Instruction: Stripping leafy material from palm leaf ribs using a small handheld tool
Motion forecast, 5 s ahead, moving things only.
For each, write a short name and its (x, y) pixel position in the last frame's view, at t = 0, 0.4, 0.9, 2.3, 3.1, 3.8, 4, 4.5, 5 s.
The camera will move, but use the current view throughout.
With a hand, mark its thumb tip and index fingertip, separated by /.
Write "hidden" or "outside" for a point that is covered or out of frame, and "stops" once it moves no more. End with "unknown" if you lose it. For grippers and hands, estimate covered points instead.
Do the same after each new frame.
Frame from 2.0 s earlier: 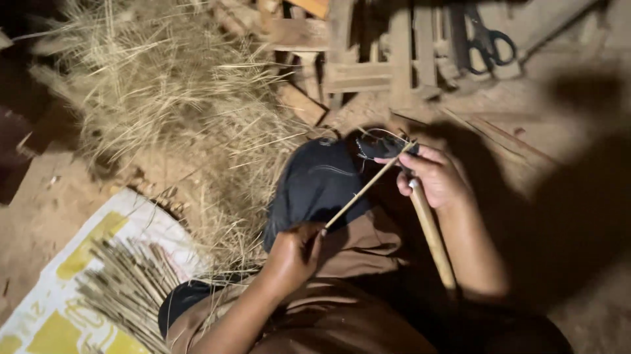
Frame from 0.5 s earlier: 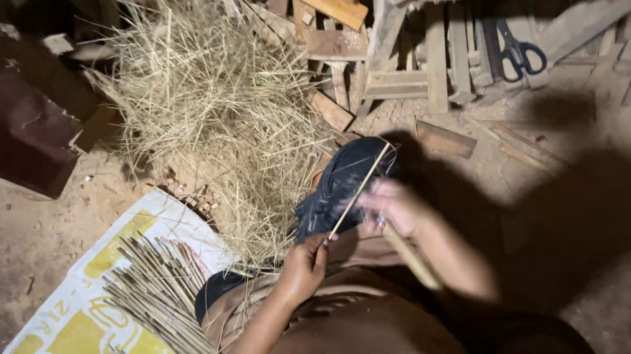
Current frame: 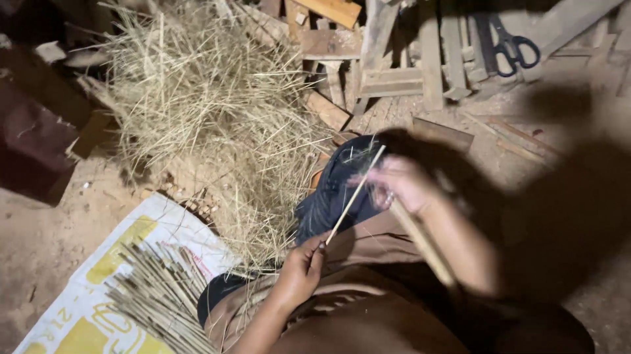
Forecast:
long wooden-handled knife with black-wrapped blade: (404, 218) (385, 221) (388, 214) (351, 219) (323, 229) (286, 241) (282, 280) (290, 215) (288, 260)
thin palm leaf rib: (352, 201) (332, 209) (324, 217) (263, 257) (229, 297) (198, 286) (210, 259) (200, 280) (203, 291)
left hand: (322, 247)/(336, 234) (305, 256)/(322, 242) (292, 261)/(312, 250) (277, 256)/(274, 261) (249, 293)/(245, 298) (226, 324)/(229, 313) (240, 317)/(239, 312) (226, 336)/(226, 332) (224, 344)/(225, 339)
right hand: (367, 175)/(381, 175) (349, 187)/(360, 186) (355, 178)/(347, 179) (302, 180)/(313, 180) (269, 206)/(277, 199) (235, 219)/(233, 218) (235, 273)/(240, 262) (221, 183)/(228, 179) (233, 255)/(238, 249)

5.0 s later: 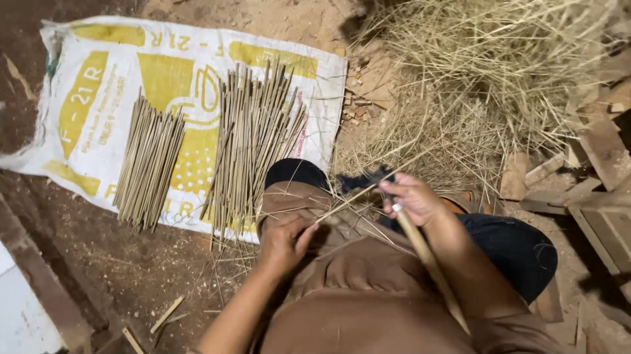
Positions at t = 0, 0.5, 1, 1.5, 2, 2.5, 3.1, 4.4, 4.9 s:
long wooden-handled knife with black-wrapped blade: (415, 239) (370, 193) (268, 164) (280, 157) (347, 182) (394, 219) (432, 257) (488, 246) (495, 241)
thin palm leaf rib: (370, 188) (255, 195) (183, 181) (165, 169) (174, 177) stops
thin palm leaf rib: hidden hidden hidden hidden (221, 150) (311, 169) (394, 197) (400, 200) (399, 200)
left hand: (313, 227)/(314, 225) (233, 243)/(233, 240) (170, 227)/(171, 227) (151, 207)/(163, 207) (215, 192)/(216, 190) (287, 210)/(288, 208) (350, 228)/(349, 226) (353, 235)/(352, 235) (354, 235)/(359, 226)
right hand: (381, 183)/(387, 183) (323, 137)/(329, 137) (213, 135)/(213, 132) (231, 134)/(230, 133) (317, 154)/(319, 155) (363, 165)/(361, 167) (405, 188)/(408, 188) (476, 156)/(484, 156) (483, 145)/(499, 153)

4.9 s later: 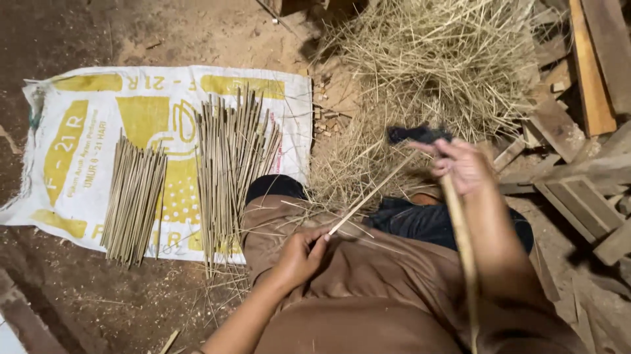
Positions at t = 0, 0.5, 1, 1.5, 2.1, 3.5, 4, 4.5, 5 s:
long wooden-handled knife with black-wrapped blade: (459, 224) (469, 225) (446, 238) (446, 235) (396, 247) (381, 238) (388, 251) (401, 236) (368, 256)
thin palm leaf rib: (367, 198) (361, 207) (365, 202) (363, 204) (352, 193) (275, 214) (363, 188) (357, 181) (349, 193)
left hand: (330, 236)/(335, 228) (317, 250)/(325, 246) (331, 238)/(333, 235) (321, 244)/(318, 241) (320, 227)/(315, 225) (295, 205)/(304, 200) (313, 224)/(310, 219) (314, 229)/(312, 229) (317, 231)/(320, 231)
right hand: (434, 138)/(448, 143) (448, 144)/(456, 148) (418, 164)/(421, 166) (419, 157)/(423, 158) (358, 196)/(364, 196) (352, 189)/(352, 191) (359, 200)/(366, 199) (366, 171)/(379, 174) (329, 219)/(340, 217)

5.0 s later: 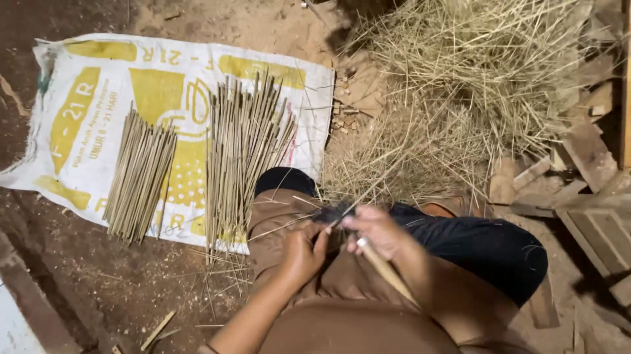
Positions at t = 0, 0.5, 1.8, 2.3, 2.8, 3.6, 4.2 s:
long wooden-handled knife with black-wrapped blade: (379, 262) (377, 255) (405, 241) (412, 246) (425, 246) (384, 250) (393, 244)
thin palm leaf rib: (365, 195) (364, 186) (315, 230) (330, 227) (350, 207) (343, 211) (341, 196)
left hand: (329, 231)/(331, 231) (326, 226)/(333, 222) (314, 229)/(330, 227) (299, 240)/(316, 236) (298, 238)/(314, 235) (331, 230)/(336, 233) (336, 218)/(340, 213)
right hand: (341, 219)/(353, 218) (342, 213)/(351, 214) (358, 182)/(368, 181) (369, 183)/(376, 182) (393, 181)/(395, 184) (344, 201)/(352, 203) (382, 171)/(368, 191)

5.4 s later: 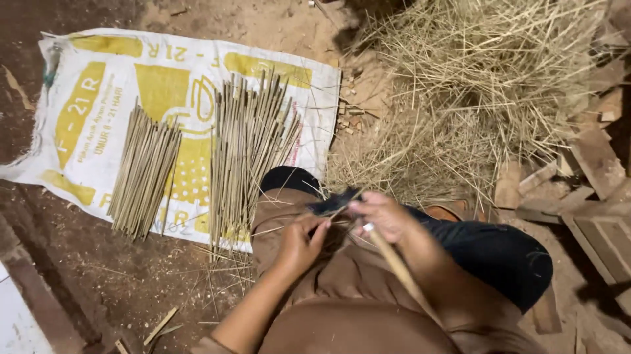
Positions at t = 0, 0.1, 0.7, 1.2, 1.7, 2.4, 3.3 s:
long wooden-handled knife with black-wrapped blade: (390, 258) (417, 248) (375, 253) (390, 215) (289, 157) (232, 166) (259, 176)
thin palm leaf rib: (335, 213) (352, 204) (312, 211) (282, 207) (158, 189) (157, 161) (157, 191)
left hand: (330, 227)/(333, 223) (315, 237)/(318, 233) (313, 224)/(313, 218) (255, 256)/(258, 250) (164, 236)/(164, 236) (167, 208)/(156, 206) (346, 222)/(349, 204)
right hand: (349, 203)/(354, 201) (379, 185)/(385, 184) (331, 202)/(340, 201) (371, 159)/(369, 156) (291, 100)/(292, 104) (257, 116)/(258, 119) (369, 154)/(368, 151)

